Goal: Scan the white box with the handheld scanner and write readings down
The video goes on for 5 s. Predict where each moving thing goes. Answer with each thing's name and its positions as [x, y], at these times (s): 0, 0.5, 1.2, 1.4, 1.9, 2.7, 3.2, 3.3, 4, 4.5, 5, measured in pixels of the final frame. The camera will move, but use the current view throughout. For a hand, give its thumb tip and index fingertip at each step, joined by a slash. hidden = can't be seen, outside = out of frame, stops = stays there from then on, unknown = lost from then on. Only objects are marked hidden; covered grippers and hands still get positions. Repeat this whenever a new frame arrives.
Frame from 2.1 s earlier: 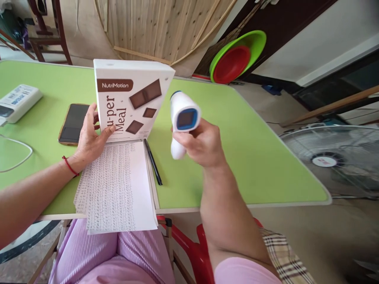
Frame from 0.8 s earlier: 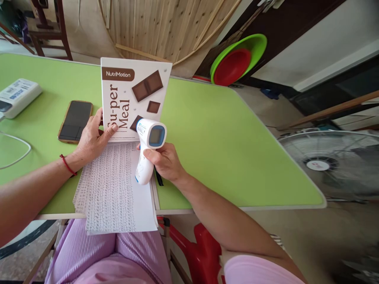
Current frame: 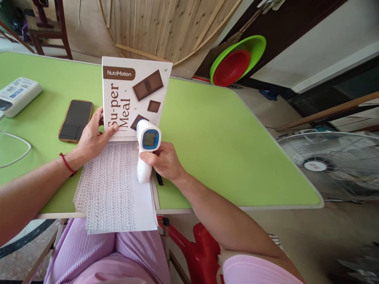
white NutriMotion box: [134, 99] [134, 100] [131, 98] [130, 96] [132, 96] [132, 96] [132, 96] [132, 96] [134, 88] [129, 95] [129, 93]
white and blue handheld scanner: [147, 148] [151, 147] [174, 140] [180, 141] [179, 142] [188, 150] stops
black pen: [159, 177] [159, 177] [159, 177] [159, 177] [159, 177] [202, 135] [169, 133] [171, 129] [171, 100] [165, 107] [185, 134]
stack of handwritten paper sheets: [117, 186] [117, 186] [117, 186] [117, 186] [119, 186] [123, 180] [123, 180] [122, 179] [121, 179] [121, 172] [122, 172]
left hand: [121, 125]/[116, 113] [119, 129]/[108, 104] [115, 127]/[103, 100] [115, 124]/[99, 100] [134, 175]/[122, 165] [132, 175]/[126, 157] [134, 189]/[128, 155] [134, 188]/[128, 155] [137, 191]/[128, 158] [138, 180]/[128, 151] [139, 177]/[129, 158]
right hand: [137, 154]/[147, 158] [140, 153]/[146, 157] [169, 145]/[173, 146] [175, 147]/[183, 150] [167, 145]/[176, 143] [175, 126]/[171, 120] [144, 131]/[157, 125] [147, 129]/[163, 121] [145, 86]/[147, 78] [132, 99]/[140, 89] [180, 117]/[164, 112]

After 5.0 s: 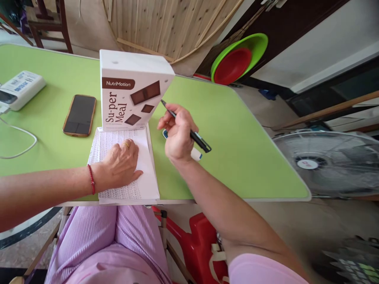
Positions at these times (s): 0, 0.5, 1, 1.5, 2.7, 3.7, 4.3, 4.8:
black pen: [187, 127] [175, 136] [175, 135] [169, 135] stops
left hand: [140, 170]/[131, 152] [144, 174]/[137, 152] [145, 174]/[139, 149] [145, 174]/[140, 149] [145, 174]/[139, 149] stops
right hand: [182, 112]/[167, 107] [149, 135]/[151, 133] [147, 133]/[150, 135] [146, 134]/[148, 138] [146, 135]/[149, 138] stops

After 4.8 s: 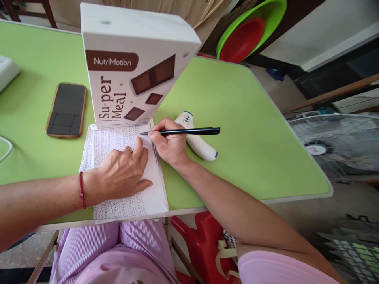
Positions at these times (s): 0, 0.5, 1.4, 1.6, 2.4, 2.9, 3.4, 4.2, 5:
white NutriMotion box: [133, 68] [133, 68] [127, 74] [125, 75] [134, 77] [135, 77] [135, 77] [136, 77] [131, 60]
white and blue handheld scanner: [194, 138] [194, 138] [185, 133] [184, 131] [150, 137] [150, 137] [150, 137] [150, 137] [173, 124]
black pen: [180, 132] [188, 131] [186, 125] [185, 123] [170, 138] [166, 139] [166, 139] [166, 138] [186, 129]
right hand: [151, 131]/[153, 136] [156, 127]/[158, 134] [177, 144]/[187, 137] [177, 135]/[185, 136] [142, 145]/[152, 150] [138, 145]/[150, 150] [138, 144]/[149, 149] [136, 145]/[147, 148] [161, 135]/[167, 132]

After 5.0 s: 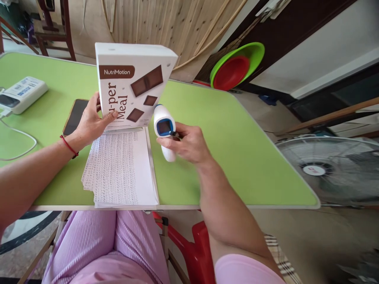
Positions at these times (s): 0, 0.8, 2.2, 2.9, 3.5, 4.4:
black pen: [174, 136] [175, 128] [167, 141] [168, 141] stops
left hand: [120, 114]/[113, 100] [114, 115]/[102, 90] [138, 163]/[131, 160] stops
right hand: [155, 140]/[160, 139] [162, 140]/[168, 128] [143, 140]/[145, 145] [144, 139]/[146, 144] stops

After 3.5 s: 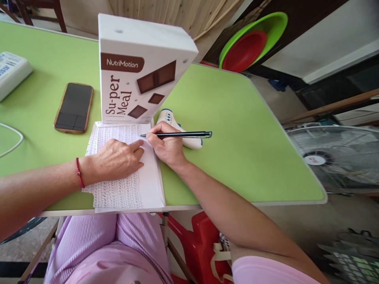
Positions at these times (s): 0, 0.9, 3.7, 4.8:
white NutriMotion box: [141, 70] [141, 70] [143, 87] [144, 89]
white and blue handheld scanner: [179, 129] [179, 129] [151, 141] [154, 152]
black pen: [176, 134] [178, 134] [174, 166] [175, 174]
left hand: [139, 160]/[132, 155] [139, 160]/[132, 155] [120, 108]/[110, 77] [120, 116]/[119, 100]
right hand: [148, 133]/[150, 139] [151, 133]/[153, 139] [143, 155]/[157, 145] [145, 175]/[158, 157]

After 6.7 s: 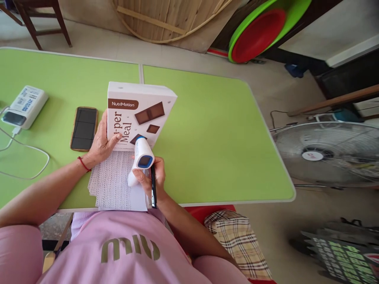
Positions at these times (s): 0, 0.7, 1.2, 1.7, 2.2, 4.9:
white NutriMotion box: [139, 116] [135, 118] [134, 119] [131, 119] [114, 103] [138, 118]
white and blue handheld scanner: [141, 159] [149, 161] [142, 165] [141, 166] [161, 155] [172, 151]
black pen: [153, 182] [165, 181] [158, 187] [158, 189] [172, 169] [179, 172]
left hand: [119, 137]/[109, 109] [122, 137]/[109, 111] [115, 139]/[111, 115] [114, 141]/[106, 116] [102, 137]/[94, 115] [123, 154]/[115, 131]
right hand: [132, 170]/[145, 164] [143, 168]/[151, 164] [135, 176]/[144, 169] [138, 177]/[150, 171] [159, 160]/[165, 160] [155, 160]/[153, 159]

